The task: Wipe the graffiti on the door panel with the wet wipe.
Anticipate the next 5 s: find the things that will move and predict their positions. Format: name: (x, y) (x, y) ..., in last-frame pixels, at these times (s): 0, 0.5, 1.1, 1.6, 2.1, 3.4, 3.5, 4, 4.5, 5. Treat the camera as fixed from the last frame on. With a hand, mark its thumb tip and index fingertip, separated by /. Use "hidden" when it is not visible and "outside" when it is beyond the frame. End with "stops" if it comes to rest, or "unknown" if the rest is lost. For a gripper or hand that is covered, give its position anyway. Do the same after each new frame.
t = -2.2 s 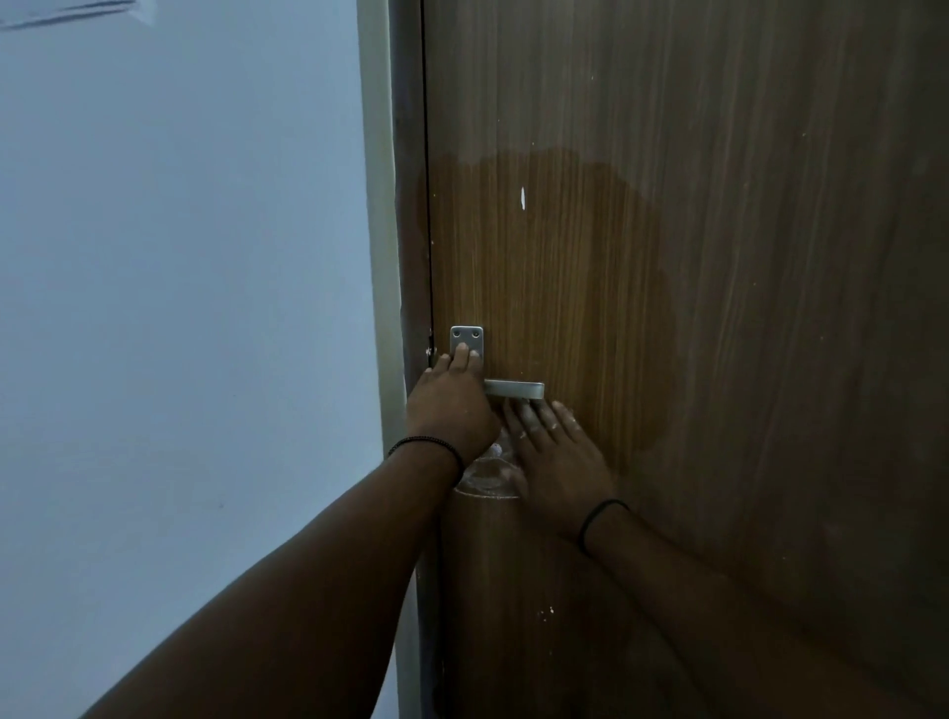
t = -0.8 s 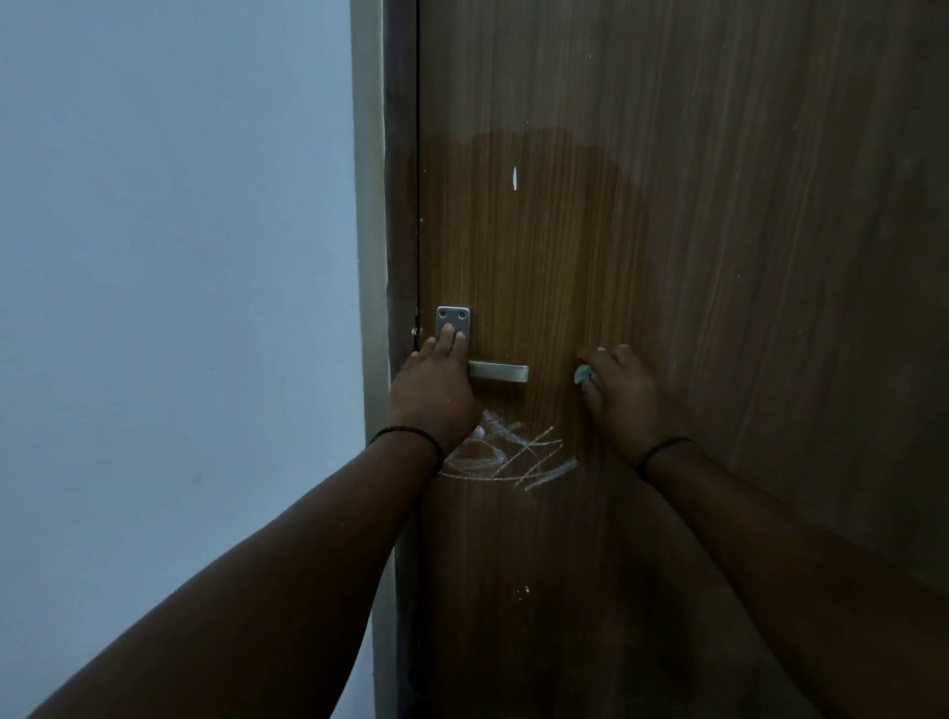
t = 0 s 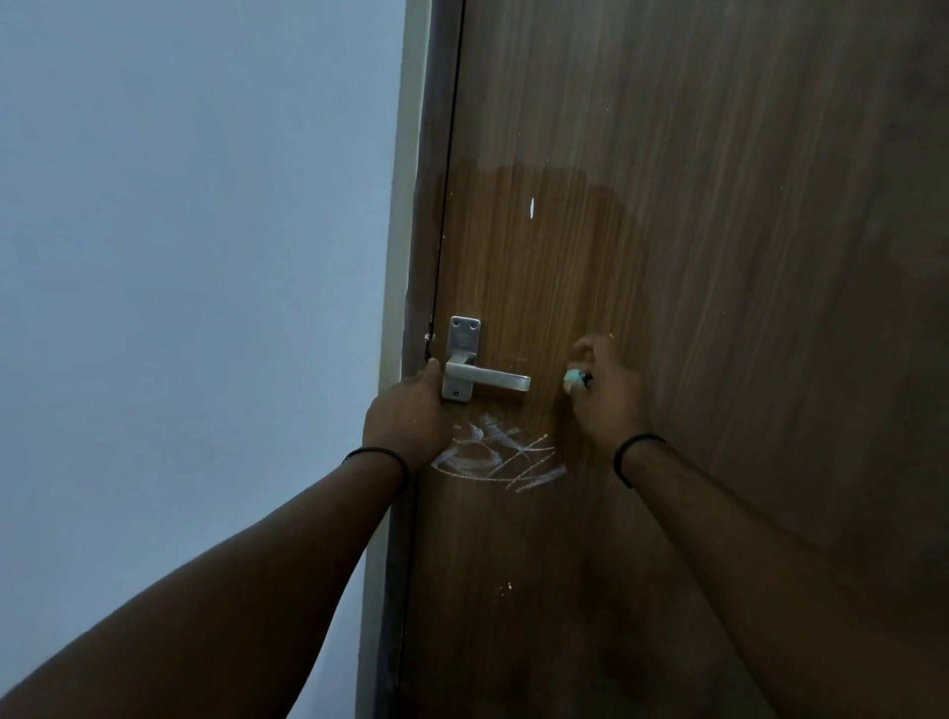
small crumpled blue-green wet wipe: (574, 379) (552, 412) (546, 473) (551, 475) (526, 477) (519, 447) (501, 409) (487, 407) (483, 415) (518, 426)
left hand: (453, 404)/(442, 374) (464, 480)/(455, 480) (489, 507)/(470, 537) (491, 507)/(470, 523) (489, 508)/(476, 526) (491, 507)/(476, 524) (491, 508)/(476, 523) (488, 509)/(474, 521) (479, 480)/(464, 494) (512, 436)/(512, 409)
right hand: (575, 381)/(571, 356) (560, 422)/(560, 421) (549, 474)/(554, 480) (553, 476)/(556, 482) (530, 479)/(537, 488) (519, 462)/(518, 451) (505, 432)/(503, 415) (487, 459)/(487, 418) (493, 463)/(482, 424) (528, 420)/(525, 421)

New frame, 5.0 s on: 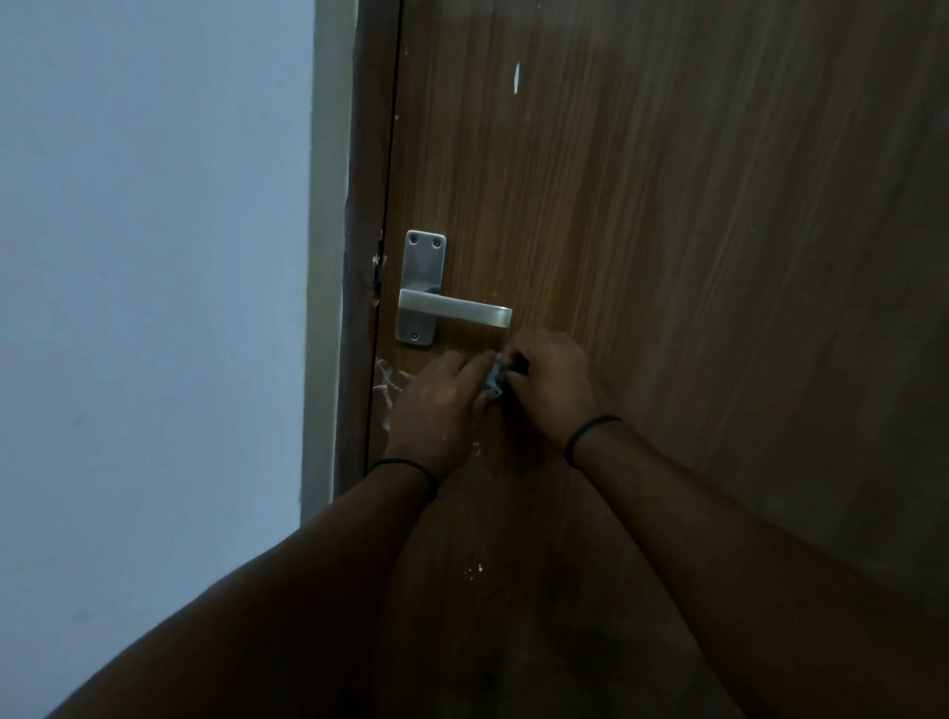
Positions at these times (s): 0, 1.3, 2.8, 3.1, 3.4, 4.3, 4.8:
small crumpled blue-green wet wipe: (494, 378) (451, 441) (444, 419) (389, 433) (408, 412) (395, 362) (383, 386)
left hand: (487, 391)/(486, 357) (447, 437)/(440, 440) (437, 416)/(440, 427) (380, 427)/(385, 442) (402, 408)/(404, 420) (389, 362)/(389, 372) (382, 389)/(383, 395)
right hand: (506, 371)/(503, 372) (548, 249)/(553, 343) (541, 258)/(551, 344) stops

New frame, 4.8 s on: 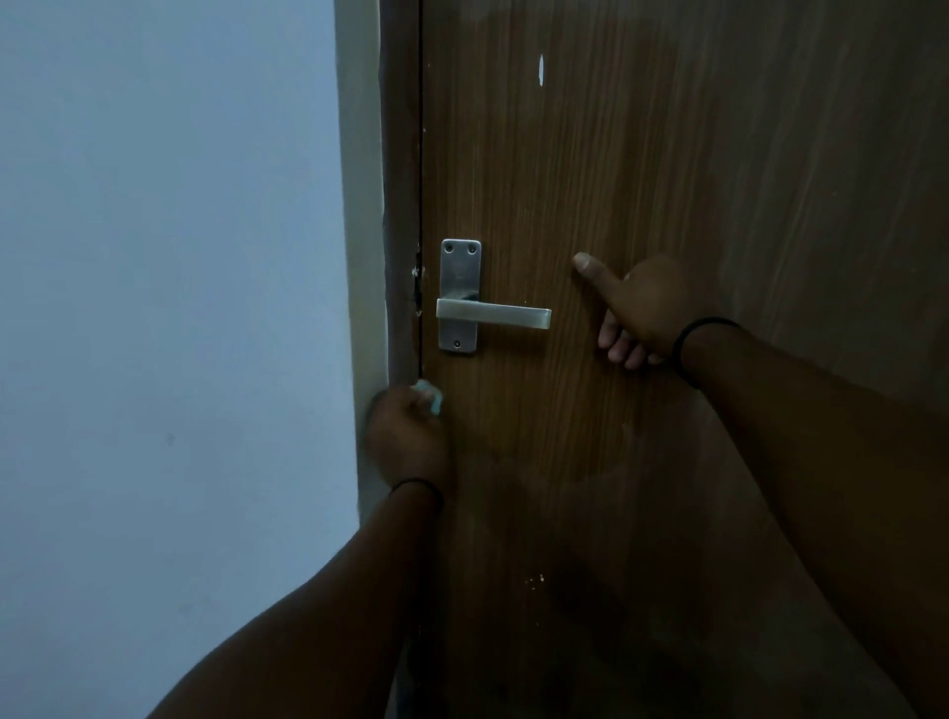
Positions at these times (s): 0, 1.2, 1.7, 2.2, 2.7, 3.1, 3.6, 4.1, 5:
small crumpled blue-green wet wipe: (429, 394) (437, 408) (554, 458) (657, 366) (713, 266) (699, 219) (563, 471) (698, 93) hidden
left hand: (428, 397)/(430, 403) (425, 394)/(424, 405) (546, 449)/(549, 469) (557, 436)/(576, 446) (573, 387)/(579, 398) (575, 388)/(578, 396) (532, 454)/(530, 470) (510, 421)/(508, 438) (405, 346)/(427, 358)
right hand: (580, 254)/(602, 341) (498, 423)/(489, 412) (555, 472)/(556, 465) (673, 378)/(664, 367) (728, 270)/(722, 271) (713, 227)/(711, 225) (565, 463)/(566, 462) (707, 95)/(706, 96) (444, 336)/(429, 311)

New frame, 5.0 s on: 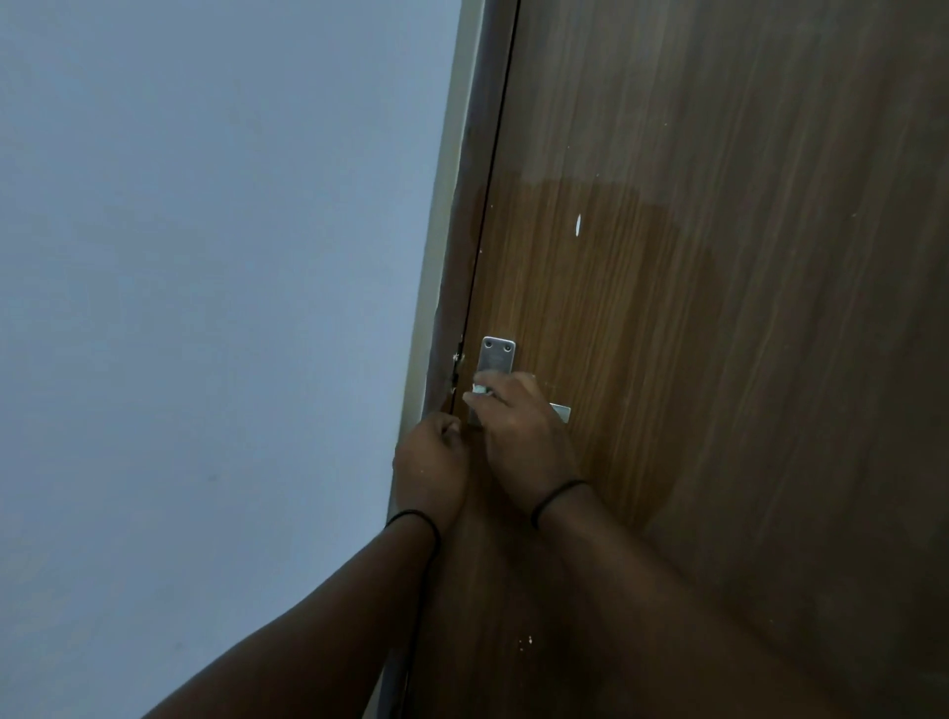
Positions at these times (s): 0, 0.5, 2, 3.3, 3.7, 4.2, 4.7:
left hand: (448, 423)/(464, 435) (446, 419)/(459, 420) (439, 574)/(436, 581) (434, 570)/(443, 570) (440, 530)/(447, 528) (458, 456)/(454, 418) (456, 444)/(447, 387)
right hand: (485, 421)/(476, 400) (579, 443)/(560, 418) (449, 351)/(436, 360) (428, 527)/(424, 527) (436, 513)/(433, 511) (459, 323)/(447, 330) (464, 294)/(451, 295)

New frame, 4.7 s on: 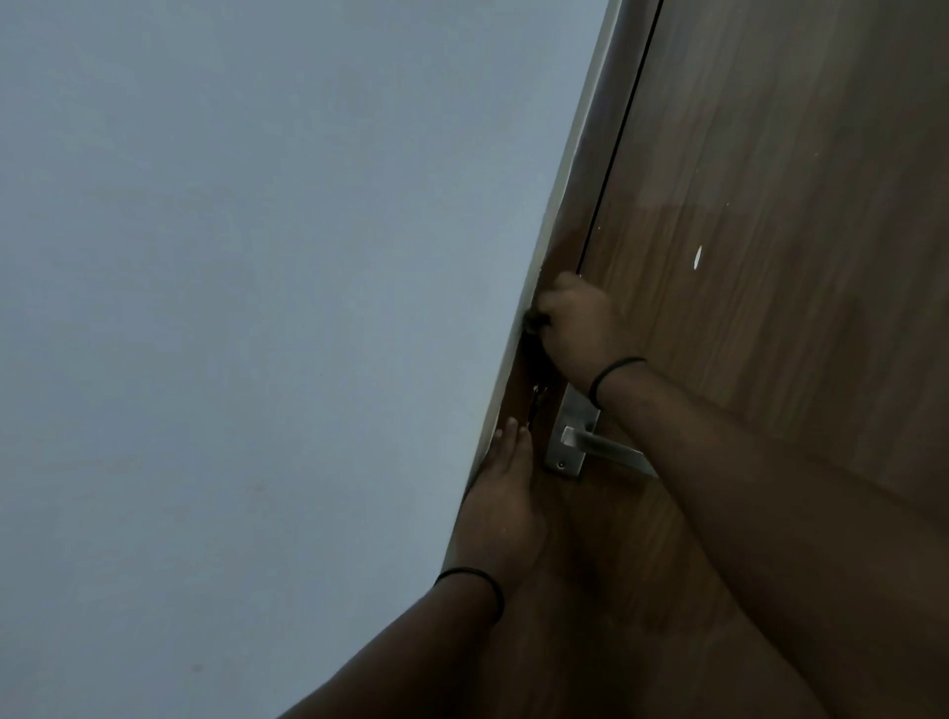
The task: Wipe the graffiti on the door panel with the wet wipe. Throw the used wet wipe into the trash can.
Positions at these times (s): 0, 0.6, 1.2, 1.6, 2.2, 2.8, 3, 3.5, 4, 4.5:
small crumpled blue-green wet wipe: hidden (587, 351) (673, 480) (685, 506) (717, 475) (947, 393) (888, 410) (703, 409) outside outside
left hand: (529, 487)/(524, 420) (534, 487)/(527, 427) (584, 474)/(574, 466) (608, 475)/(580, 464) (704, 457)/(703, 442) (926, 385)/(897, 359) (882, 402)/(853, 381) (694, 399)/(694, 395) (947, 564)/(939, 552) outside
right hand: (555, 320)/(539, 320) (600, 348)/(588, 354) (678, 477)/(669, 472) (698, 500)/(675, 490) (721, 448)/(729, 444) outside (921, 412)/(906, 374) (709, 398)/(702, 401) outside unknown

